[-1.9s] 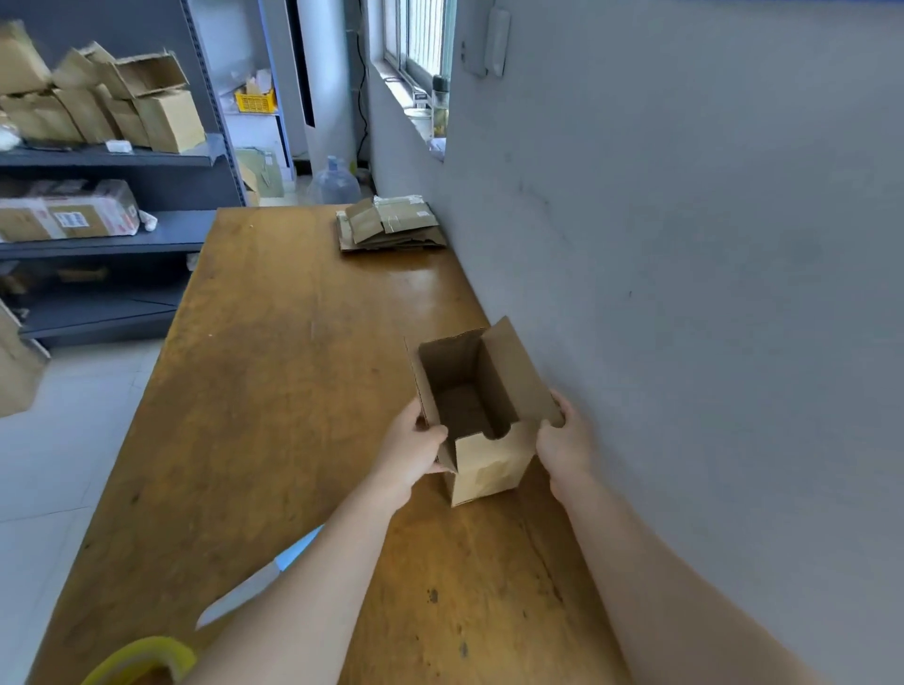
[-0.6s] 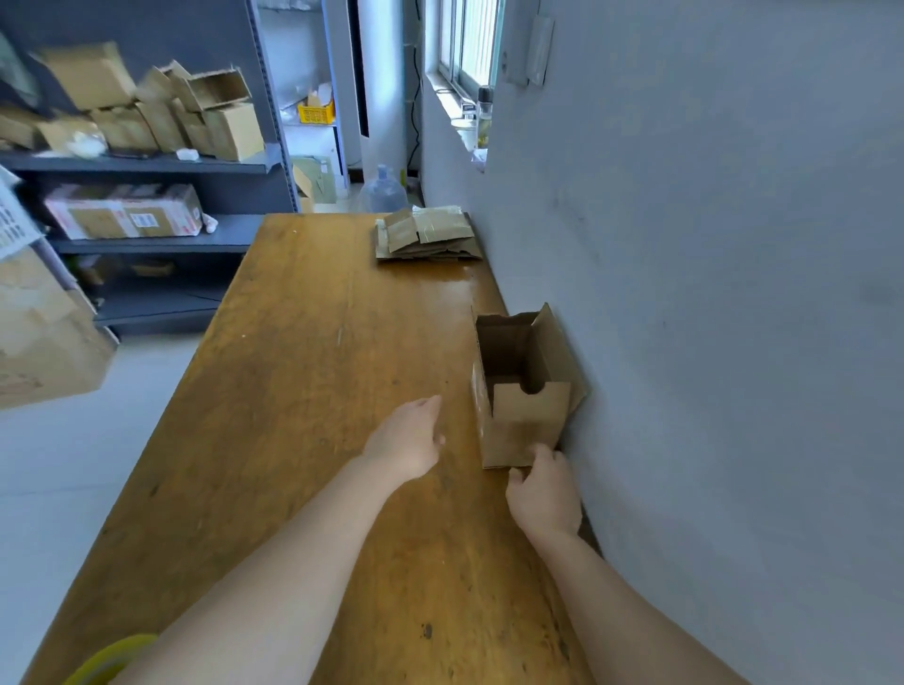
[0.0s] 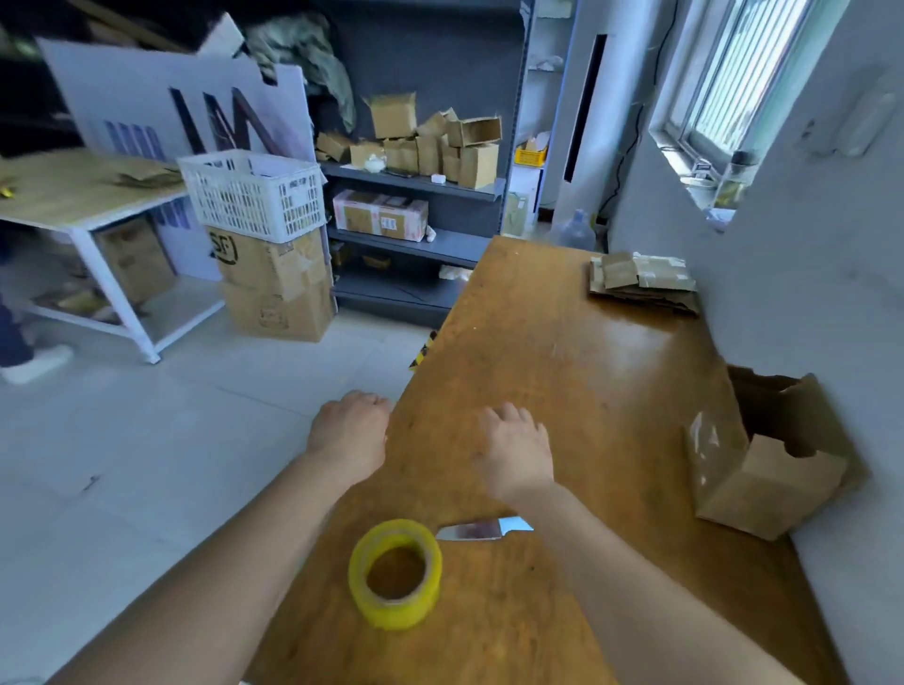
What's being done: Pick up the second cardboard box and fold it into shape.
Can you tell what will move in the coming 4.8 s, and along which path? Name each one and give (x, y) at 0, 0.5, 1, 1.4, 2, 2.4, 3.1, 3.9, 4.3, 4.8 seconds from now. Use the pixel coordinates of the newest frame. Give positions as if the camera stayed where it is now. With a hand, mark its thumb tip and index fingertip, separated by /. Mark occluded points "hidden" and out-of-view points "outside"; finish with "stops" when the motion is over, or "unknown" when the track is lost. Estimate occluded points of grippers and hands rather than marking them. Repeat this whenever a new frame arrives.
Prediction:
small foldable cardboard box: (644, 271) (644, 271) (644, 271) (644, 271) (644, 271) (644, 271) (644, 271) (641, 268) (602, 266) (537, 287)
left hand: (381, 424)/(383, 409) (135, 376)/(151, 362) (195, 288)/(207, 283) (298, 250)/(307, 244) (418, 222)/(426, 219) (497, 221)/(506, 218) (596, 248)/(604, 247) (612, 255)/(612, 261) (568, 259)/(567, 255) (504, 272)/(508, 279)
right hand: (474, 446)/(478, 408) (288, 384)/(299, 345) (308, 310)/(321, 287) (371, 282)/(387, 263) (461, 253)/(478, 243) (535, 246)/(551, 242) (606, 272)/(622, 278) (618, 283)/(634, 297) (583, 290)/(600, 301) (508, 309)/(525, 321)

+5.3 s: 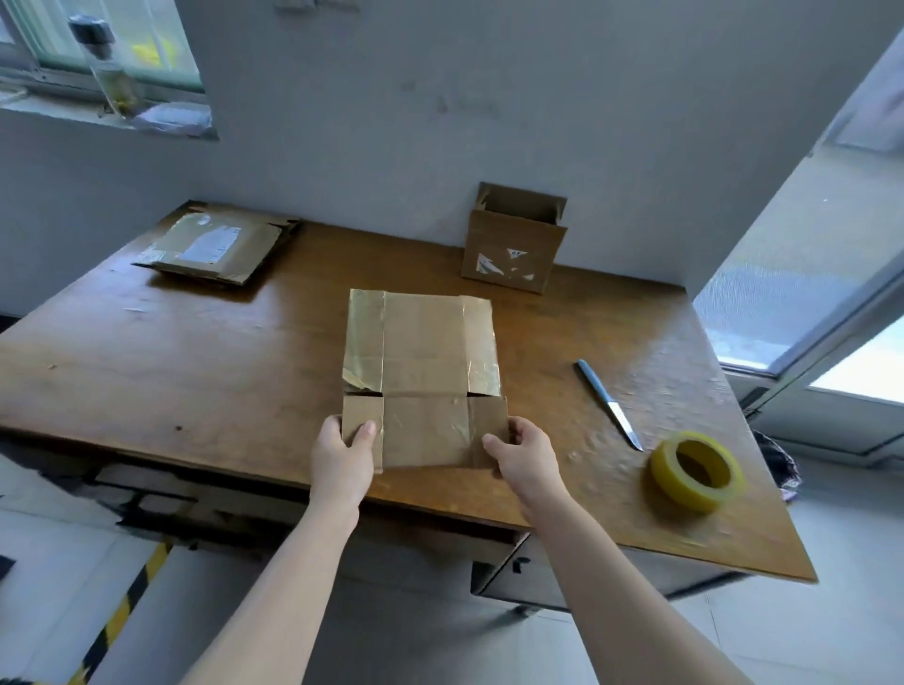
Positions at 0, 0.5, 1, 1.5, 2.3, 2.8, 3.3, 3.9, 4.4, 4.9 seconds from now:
small foldable cardboard box: (422, 379) (595, 411) (651, 351) (681, 319) (716, 322) (678, 319) (649, 316) (647, 335) stops
knife with blue handle: (609, 404) (609, 404) (609, 404) (609, 404) (609, 404) (609, 404) (658, 363) (901, 245) stops
left hand: (365, 420)/(366, 419) (549, 462)/(551, 465) (612, 387)/(568, 396) (662, 348)/(612, 344) (715, 320)/(668, 305) (699, 324)/(647, 311) (639, 390)/(605, 393) (617, 354)/(609, 346) (644, 367)/(611, 369) (651, 352)/(624, 350)
right hand: (486, 436)/(493, 422) (670, 458)/(668, 444) (738, 364)/(734, 373) (725, 312)/(721, 310) (725, 307)/(717, 308) (663, 292)/(656, 295) (645, 286)/(631, 291) (629, 302)/(613, 309) (625, 300)/(591, 279) (634, 310)/(601, 299)

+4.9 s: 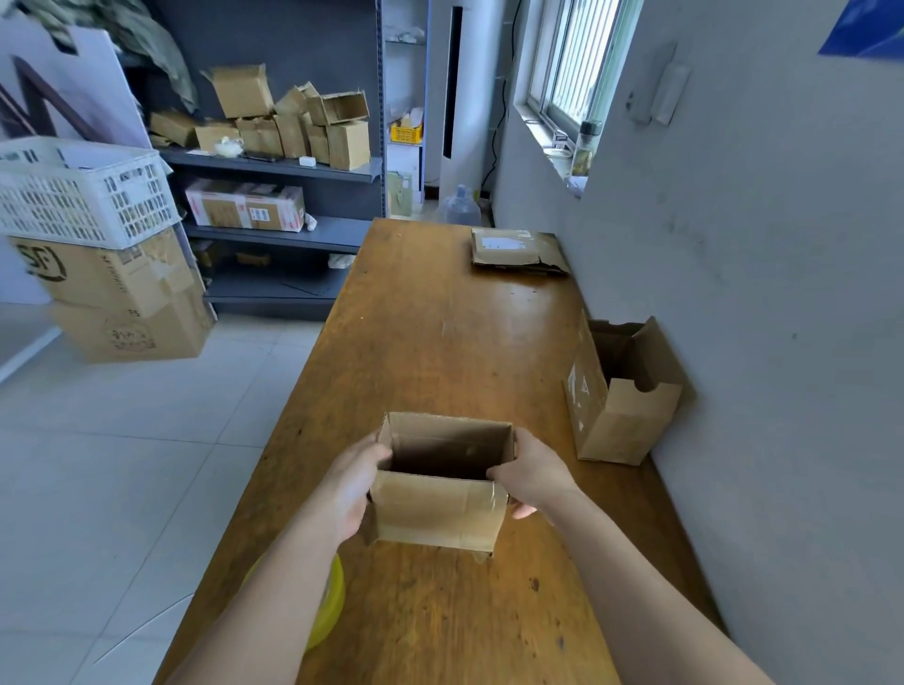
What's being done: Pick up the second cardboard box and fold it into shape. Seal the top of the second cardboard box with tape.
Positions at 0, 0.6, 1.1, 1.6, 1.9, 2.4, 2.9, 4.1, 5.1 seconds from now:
small foldable cardboard box: (441, 483) (452, 481) (459, 485) (453, 486) (454, 488) (454, 485) (456, 482) (442, 491) (435, 502)
yellow tape roll: (314, 600) (314, 600) (314, 600) (314, 600) (314, 600) (314, 600) (314, 600) (314, 600) (271, 561)
left hand: (392, 452)/(400, 433) (413, 453)/(395, 431) (417, 471)/(425, 451) (430, 508)/(425, 492) (431, 515)/(425, 499) (413, 512)/(422, 514) (425, 503)/(433, 497) (402, 482)/(406, 455) (243, 490)/(253, 512)
right hand: (493, 477)/(498, 436) (490, 416)/(500, 443) (494, 425)/(503, 460) (489, 440)/(504, 464) (500, 475)/(498, 472) (477, 449)/(496, 458) (460, 464)/(490, 499) (469, 476)/(472, 480) (281, 563)/(289, 565)

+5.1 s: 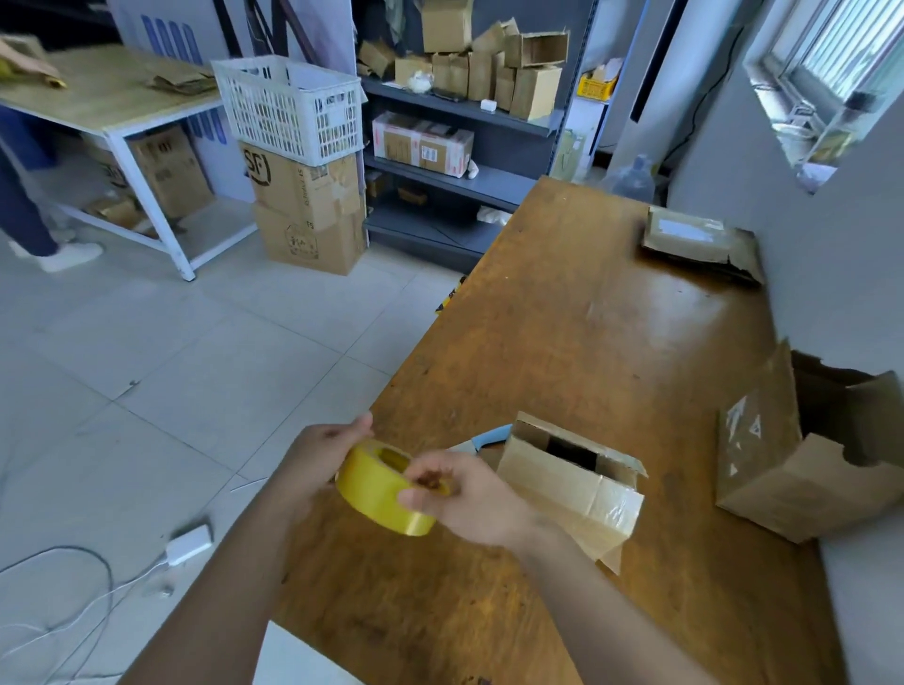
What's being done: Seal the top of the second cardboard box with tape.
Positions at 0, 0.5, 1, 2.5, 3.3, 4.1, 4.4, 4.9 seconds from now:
yellow tape roll: (388, 487) (485, 408) (562, 399) (609, 378) (599, 462) (593, 461) (592, 468) (586, 471)
left hand: (377, 413)/(379, 435) (475, 345)/(472, 364) (512, 308)/(538, 368) (581, 365)/(579, 380) (530, 399)/(534, 409) (498, 421)/(506, 427) (498, 434)/(501, 439) (505, 448)/(507, 451)
right hand: (397, 494)/(403, 499) (508, 354)/(475, 387) (576, 363)/(558, 370) (634, 327)/(599, 341) (570, 386)/(616, 432) (553, 397)/(576, 408) (545, 408)/(573, 420) (542, 410)/(572, 441)

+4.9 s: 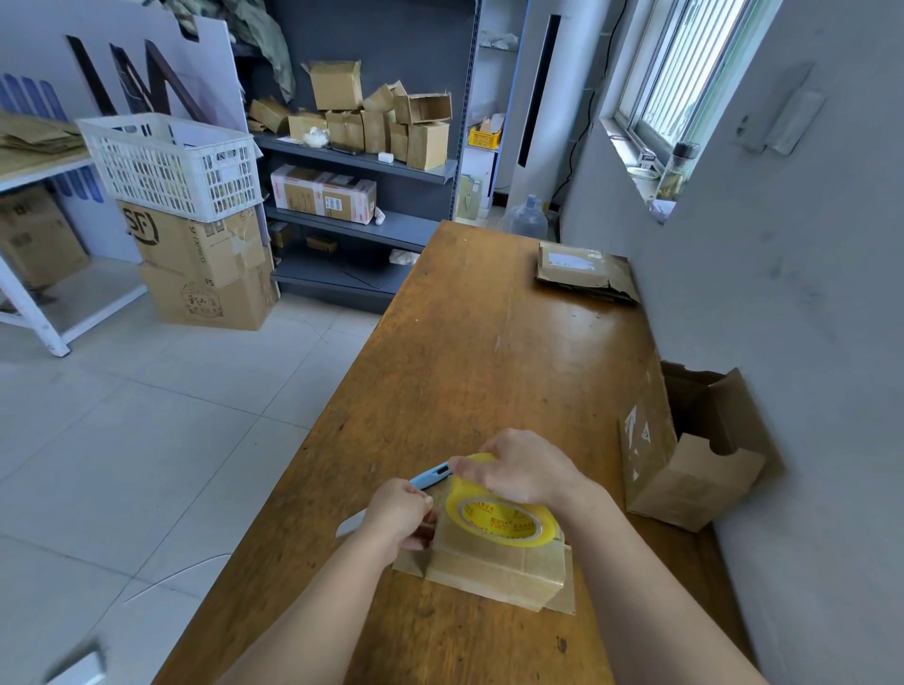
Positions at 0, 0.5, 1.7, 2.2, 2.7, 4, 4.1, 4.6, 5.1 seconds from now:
small foldable cardboard box: (494, 558) (498, 553) (520, 557) (520, 547) (530, 549) (530, 542) (531, 542) (523, 538) (520, 480)
yellow tape roll: (500, 506) (501, 504) (518, 497) (599, 535) (626, 559) (620, 585) (619, 586) (616, 590) (570, 589)
left hand: (425, 495)/(427, 498) (420, 524)/(425, 521) (496, 574)/(484, 473) (492, 574)/(469, 463) (490, 576)/(476, 472) (490, 575)/(478, 473) (492, 572)/(478, 470) (559, 590)/(554, 514) (537, 526)/(536, 482)
right hand: (449, 454)/(482, 479) (452, 457)/(489, 485) (485, 508)/(501, 467) (535, 471)/(563, 493) (573, 481)/(605, 518) (569, 511)/(594, 511) (569, 514)/(594, 513) (571, 518)/(598, 544) (554, 541)/(549, 556)

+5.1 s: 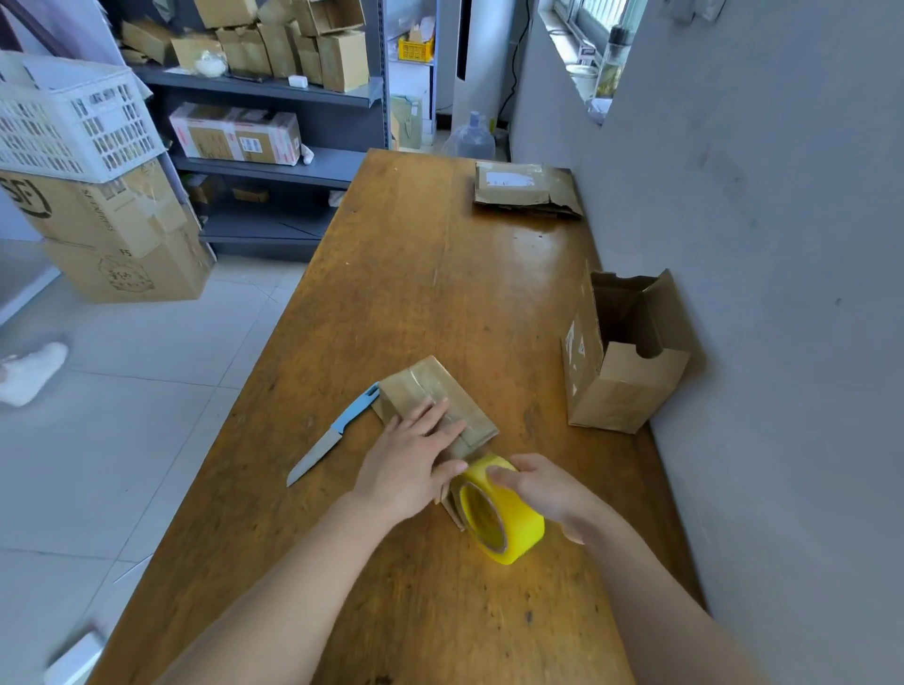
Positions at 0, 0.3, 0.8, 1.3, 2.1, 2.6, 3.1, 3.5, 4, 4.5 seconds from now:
yellow tape roll: (499, 508) (480, 519) (460, 512) (460, 510) (458, 506) (460, 510) (465, 515) (463, 519) (444, 523) (436, 522)
knife with blue handle: (335, 432) (335, 432) (335, 432) (335, 432) (338, 422) (435, 416) (471, 436) (465, 439) (457, 437) (489, 474)
left hand: (468, 455)/(467, 412) (444, 450)/(458, 408) (456, 438)/(449, 386) (455, 433)/(449, 381) (330, 455)/(333, 455) (423, 405)/(435, 401) (457, 464)/(427, 478) (495, 484)/(448, 454) (452, 479)/(436, 459) (451, 472)/(423, 449)
right hand: (486, 466)/(484, 480) (461, 460)/(478, 470) (432, 492)/(439, 487) (436, 464)/(445, 488) (432, 458)/(466, 468) (459, 426)/(472, 393) (488, 436)/(493, 450) (467, 447)/(467, 411) (464, 445)/(460, 410) (482, 464)/(494, 479)

